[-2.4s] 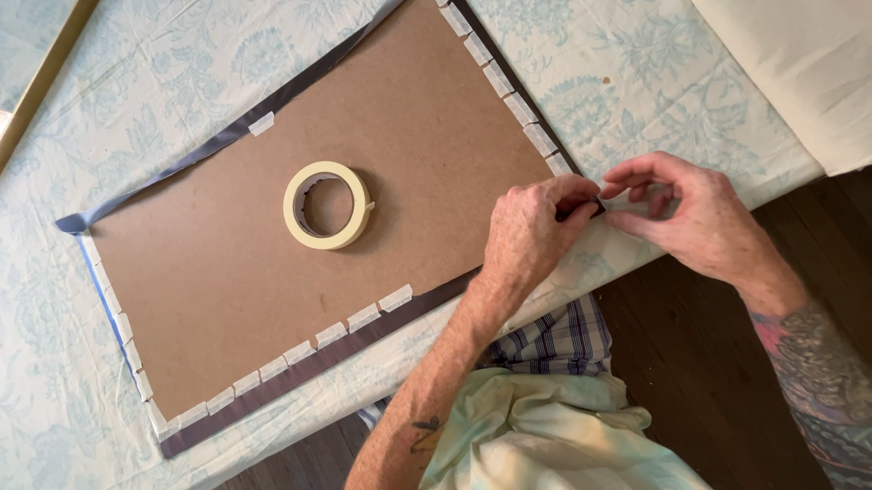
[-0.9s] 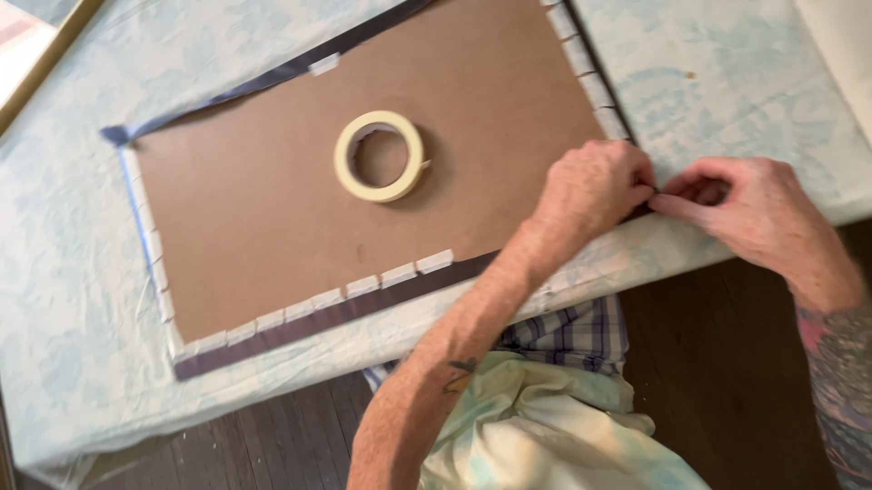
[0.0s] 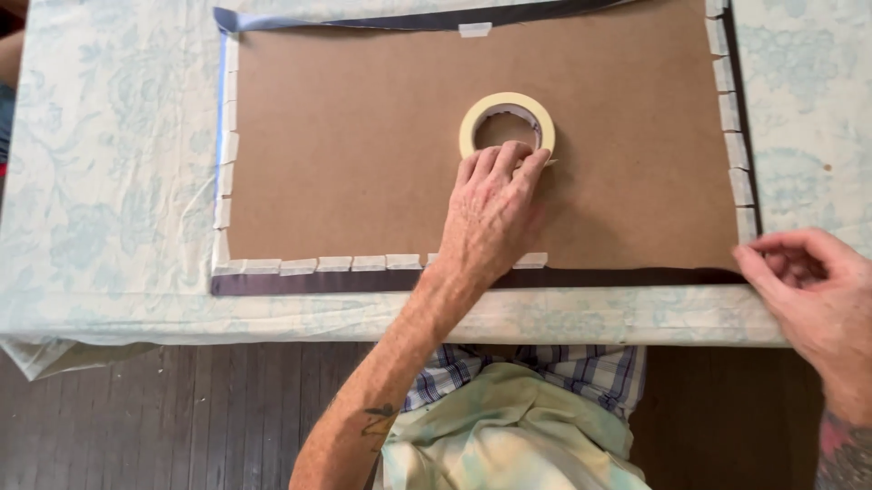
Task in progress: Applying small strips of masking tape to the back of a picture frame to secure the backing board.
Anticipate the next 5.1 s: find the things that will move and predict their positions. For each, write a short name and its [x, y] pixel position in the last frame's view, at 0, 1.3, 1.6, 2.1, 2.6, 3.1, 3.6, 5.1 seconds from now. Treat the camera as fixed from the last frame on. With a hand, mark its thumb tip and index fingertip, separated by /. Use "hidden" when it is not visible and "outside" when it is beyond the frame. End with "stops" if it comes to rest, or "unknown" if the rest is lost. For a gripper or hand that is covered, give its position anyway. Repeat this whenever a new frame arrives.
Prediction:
roll of masking tape: [507, 136] [519, 173] [512, 175] [488, 158] stops
small strip of masking tape: hidden hidden [583, 191] [589, 246] [593, 264] [586, 264] [578, 266] [569, 267]
left hand: [534, 201]/[549, 160] [578, 199]/[574, 198] [576, 188]/[570, 190] [543, 184]/[552, 169] [577, 244]/[577, 224] [581, 264]/[579, 260] [573, 263]/[569, 264] [559, 265]/[568, 247]
right hand: [735, 249]/[745, 246] [584, 201]/[593, 183] [585, 188]/[589, 181] [594, 261]/[594, 246] [602, 270]/[602, 254] [590, 267]/[596, 256] [580, 269]/[588, 254] [571, 273]/[585, 266]

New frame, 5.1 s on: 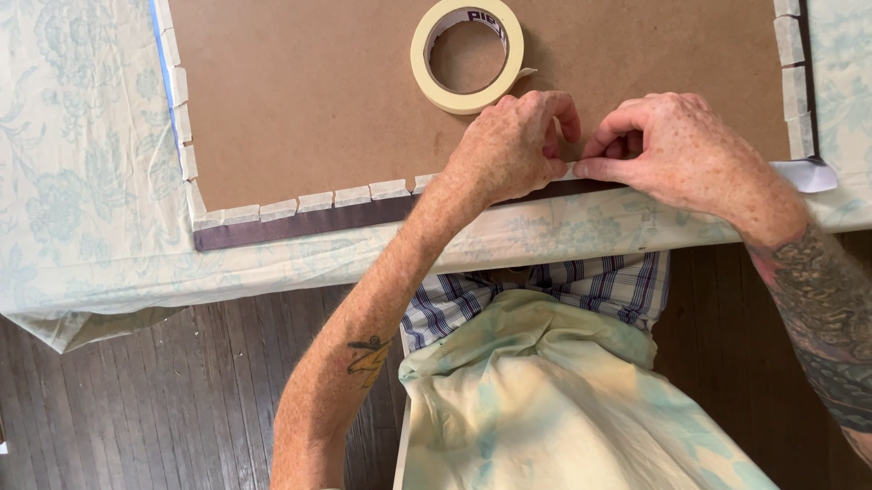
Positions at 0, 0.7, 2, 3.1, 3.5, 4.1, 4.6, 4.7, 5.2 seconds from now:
left hand: [560, 169]/[569, 146] [538, 167]/[564, 150] [580, 165]/[567, 171] [564, 170]/[551, 165] [551, 169]/[546, 161] [553, 176]/[549, 157] [553, 179]/[549, 159] [552, 177]/[550, 159] [540, 201]/[567, 173]
right hand: [573, 176]/[591, 167] [583, 179]/[590, 167] [583, 179]/[603, 170] [580, 174]/[607, 172] [578, 174]/[608, 176] [577, 173]/[599, 177] [576, 174]/[595, 178] [575, 173]/[598, 178] [578, 171]/[605, 176]

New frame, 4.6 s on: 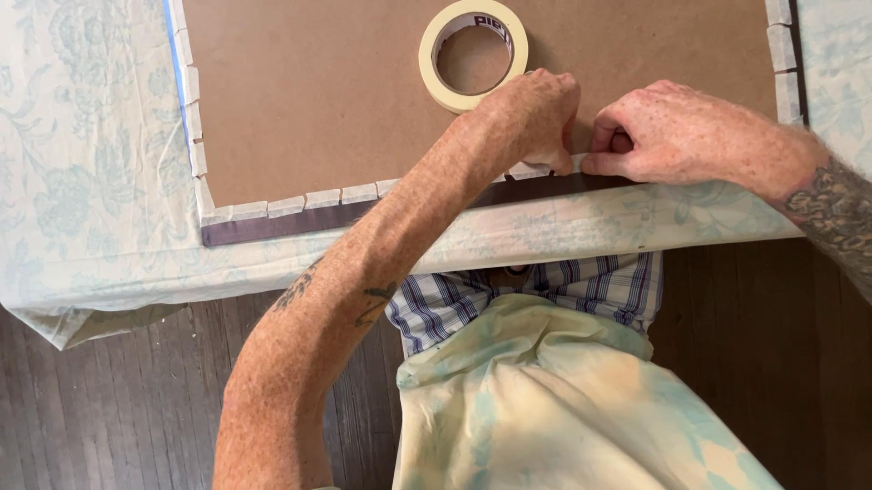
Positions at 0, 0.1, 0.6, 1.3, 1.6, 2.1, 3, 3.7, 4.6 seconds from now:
left hand: [559, 171]/[555, 151] [558, 169]/[556, 151] [546, 192]/[574, 163] [594, 240]/[570, 166] [589, 236]/[571, 166] [592, 234]/[577, 159] [613, 235]/[574, 154] [612, 225]/[559, 157] [609, 236]/[565, 166]
right hand: [582, 165]/[601, 169] [582, 163]/[604, 169] [584, 162]/[610, 168] [584, 160]/[613, 169] [581, 159]/[614, 170] [583, 161]/[613, 168] [598, 159]/[646, 152] [567, 161]/[623, 149] [559, 135]/[610, 147]

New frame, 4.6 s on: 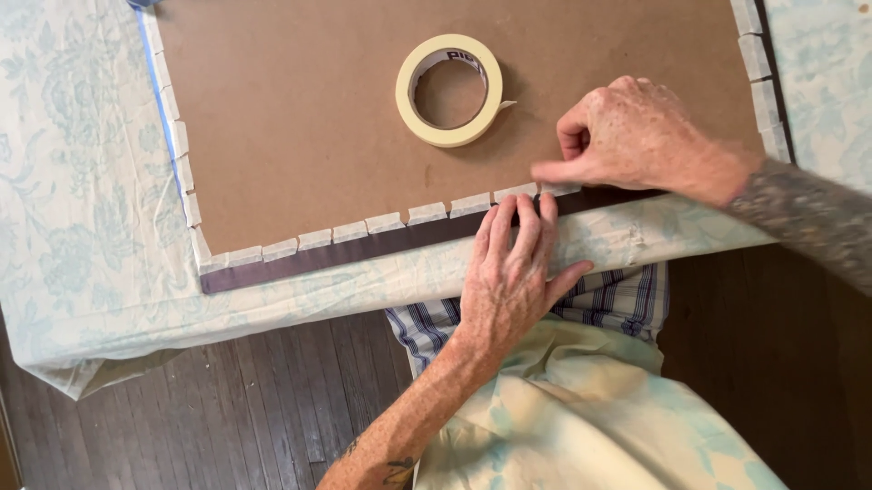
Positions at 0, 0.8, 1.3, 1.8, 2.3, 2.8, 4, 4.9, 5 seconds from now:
roll of masking tape: [450, 90] [450, 90] [450, 90] [451, 105] [490, 94] [494, 76] [453, 94] stops
small strip of masking tape: hidden hidden hidden [535, 130] [560, 115] [553, 124] [617, 185] [599, 189] [600, 189]
left hand: [594, 262]/[544, 197] [609, 274]/[564, 186] [578, 224]/[541, 164] [515, 127]/[506, 101] [551, 119]/[549, 111] [527, 79]/[531, 78] [611, 184]/[605, 169] [583, 183]/[601, 155] [582, 183]/[600, 154]
right hand: [537, 165]/[588, 174] [570, 171]/[602, 162] [547, 124]/[553, 95] [551, 130]/[546, 97] [556, 125]/[561, 106] [557, 120]/[557, 117] [630, 192]/[634, 177] [610, 193]/[631, 193] [612, 191]/[632, 192]

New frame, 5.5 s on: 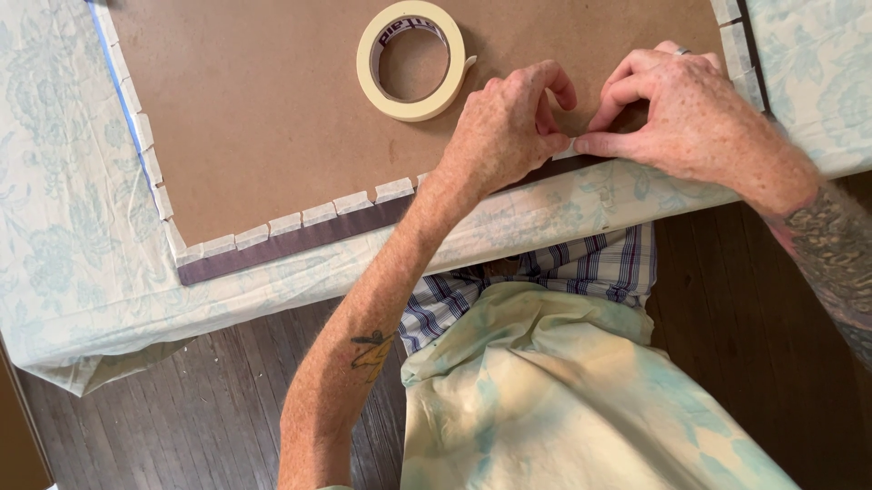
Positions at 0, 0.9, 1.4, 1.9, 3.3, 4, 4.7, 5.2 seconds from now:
left hand: [557, 143]/[563, 112] [532, 158]/[566, 133] [541, 158]/[561, 144] [575, 146]/[559, 146] [548, 143]/[550, 145] [552, 143]/[549, 143] [547, 133]/[544, 127] [548, 121]/[551, 108]
right hand: [580, 151]/[598, 147] [611, 141]/[600, 141] [594, 151]/[592, 146] [573, 155]/[600, 155] stops

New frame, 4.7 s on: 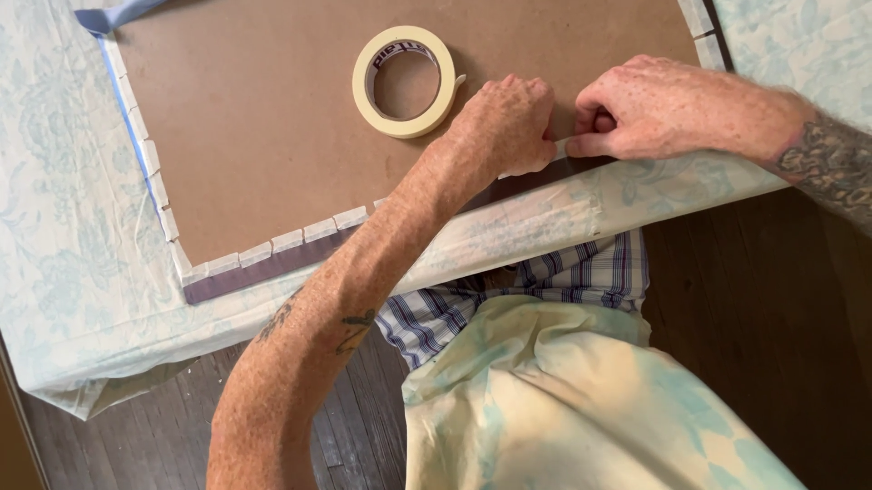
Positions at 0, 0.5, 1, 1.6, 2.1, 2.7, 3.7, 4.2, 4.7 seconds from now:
roll of masking tape: [403, 82] [403, 82] [403, 82] [403, 82] [403, 82] [403, 82] [403, 82] [403, 82] [431, 81]
small strip of masking tape: [561, 148] [554, 152] [565, 154] [572, 155] [578, 153] [543, 160] stops
left hand: [537, 142]/[535, 136] [536, 129]/[539, 117] [588, 225]/[555, 153] [596, 238]/[565, 152] [621, 256]/[570, 146] [609, 235]/[561, 152] [598, 231]/[549, 158] [482, 155]/[456, 101] [484, 117]/[492, 66]
right hand: [568, 153]/[599, 155] [566, 157]/[590, 145] [566, 155]/[603, 153] [577, 155]/[638, 131] [598, 128]/[642, 128] [594, 124]/[598, 114] [606, 181]/[573, 144] [508, 128]/[492, 59] [539, 106]/[529, 68]

